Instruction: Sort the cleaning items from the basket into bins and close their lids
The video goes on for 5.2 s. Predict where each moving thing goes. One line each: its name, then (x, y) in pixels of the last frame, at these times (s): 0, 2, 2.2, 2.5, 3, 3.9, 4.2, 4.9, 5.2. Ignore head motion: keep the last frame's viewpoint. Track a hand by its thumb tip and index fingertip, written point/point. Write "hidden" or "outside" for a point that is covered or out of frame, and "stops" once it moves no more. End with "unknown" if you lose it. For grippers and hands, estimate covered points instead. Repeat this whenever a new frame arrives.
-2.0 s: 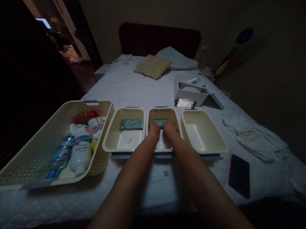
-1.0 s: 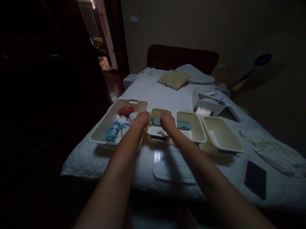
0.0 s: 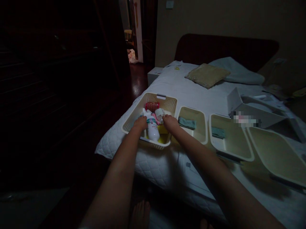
pink cloth with gray trim: (156, 118) hidden hidden hidden hidden (171, 118) (179, 121) (195, 122) (198, 119)
white spray bottle: (153, 127) (152, 129) (152, 129) (152, 129) (152, 129) (158, 134) stops
left hand: (146, 122)/(146, 120) (145, 115)/(146, 114) (145, 115)/(146, 115) (145, 115)/(146, 115) (144, 116)/(146, 115) (172, 106)/(174, 103) (179, 107)/(177, 108) (179, 110)/(177, 110) (177, 104)/(176, 103)
right hand: (164, 121)/(164, 120) (154, 115)/(155, 115) (154, 116)/(153, 117) (153, 116)/(152, 117) (152, 117)/(154, 116) (175, 103)/(172, 103) (184, 108)/(182, 106) (217, 108)/(218, 109) (229, 105)/(228, 107)

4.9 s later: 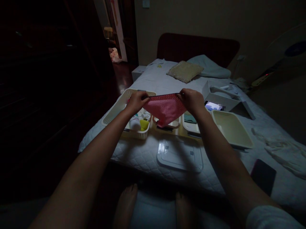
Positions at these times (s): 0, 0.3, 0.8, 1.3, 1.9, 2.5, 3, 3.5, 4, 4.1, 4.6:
pink cloth with gray trim: (165, 108) (166, 106) (164, 101) (165, 99) (164, 107) (161, 113) (162, 114) (161, 110) (161, 106) (162, 107) (170, 108)
left hand: (149, 99)/(149, 99) (147, 94)/(146, 93) (141, 84)/(139, 85) (137, 84)/(136, 83) (157, 96)/(155, 97) (168, 101)/(166, 103) (172, 105)/(170, 101) (156, 98)/(160, 97) (152, 92)/(153, 89) (152, 92)/(153, 88) (160, 90)/(155, 91)
right hand: (178, 94)/(180, 96) (184, 90)/(186, 93) (191, 84)/(189, 85) (196, 81)/(194, 83) (177, 94)/(180, 95) (166, 103)/(168, 102) (168, 95)/(167, 101) (166, 98)/(167, 99) (166, 102)/(166, 97) (167, 101)/(167, 99) (172, 95)/(174, 96)

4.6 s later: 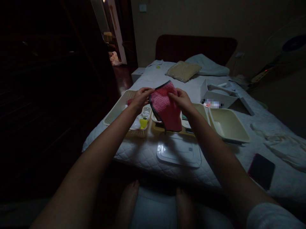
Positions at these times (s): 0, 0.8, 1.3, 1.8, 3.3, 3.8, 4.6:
pink cloth with gray trim: (166, 106) (165, 113) (156, 106) (151, 105) (153, 104) (151, 105) (154, 104)
left hand: (156, 89)/(152, 90) (157, 92)/(155, 97) (135, 88)/(136, 93) (128, 93)/(130, 97) (132, 90)/(133, 96) (130, 88)/(131, 95) unknown
right hand: (167, 93)/(169, 94) (160, 108)/(162, 108) (165, 108)/(169, 110) (169, 102)/(172, 100) (171, 93)/(172, 99) (167, 100)/(171, 104) (176, 89)/(178, 99)

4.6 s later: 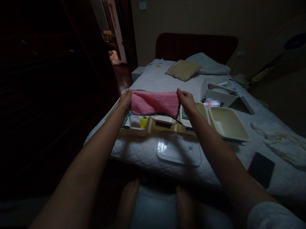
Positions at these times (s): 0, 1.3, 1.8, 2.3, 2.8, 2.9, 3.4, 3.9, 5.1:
pink cloth with gray trim: (154, 103) (153, 104) (158, 104) (160, 106) (166, 110) (167, 111) (165, 114) (161, 114) (164, 109)
right hand: (176, 88)/(178, 98) (175, 90)/(174, 94) (183, 91)/(181, 96) (182, 90)/(182, 97) (169, 99)/(173, 100) (168, 100)/(171, 101) (165, 101)/(164, 104) (163, 98)/(158, 106) (168, 109)/(167, 107)

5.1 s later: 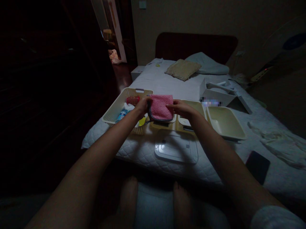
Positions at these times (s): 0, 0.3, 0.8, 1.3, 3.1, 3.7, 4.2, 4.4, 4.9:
left hand: (153, 100)/(153, 100) (158, 102)/(156, 99) (158, 105)/(156, 101) (154, 106)/(154, 100) (152, 109)/(153, 106) (157, 102)/(155, 103) (157, 109)/(155, 105) stops
right hand: (166, 107)/(164, 105) (168, 104)/(167, 101) (167, 103)/(168, 102) (171, 107)/(167, 101) (170, 105)/(171, 107) (170, 107)/(170, 100) (170, 107)/(169, 105) stops

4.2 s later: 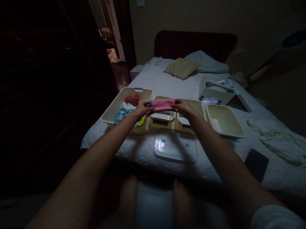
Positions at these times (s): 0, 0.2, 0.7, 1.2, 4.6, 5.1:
pink cloth with gray trim: (162, 105) (162, 106) (163, 106) (161, 107) (214, 116) (213, 116)
left hand: (156, 109)/(154, 105) (156, 109)/(153, 105) (155, 110)/(155, 105) (155, 109)/(153, 105) (209, 121)/(208, 120) unknown

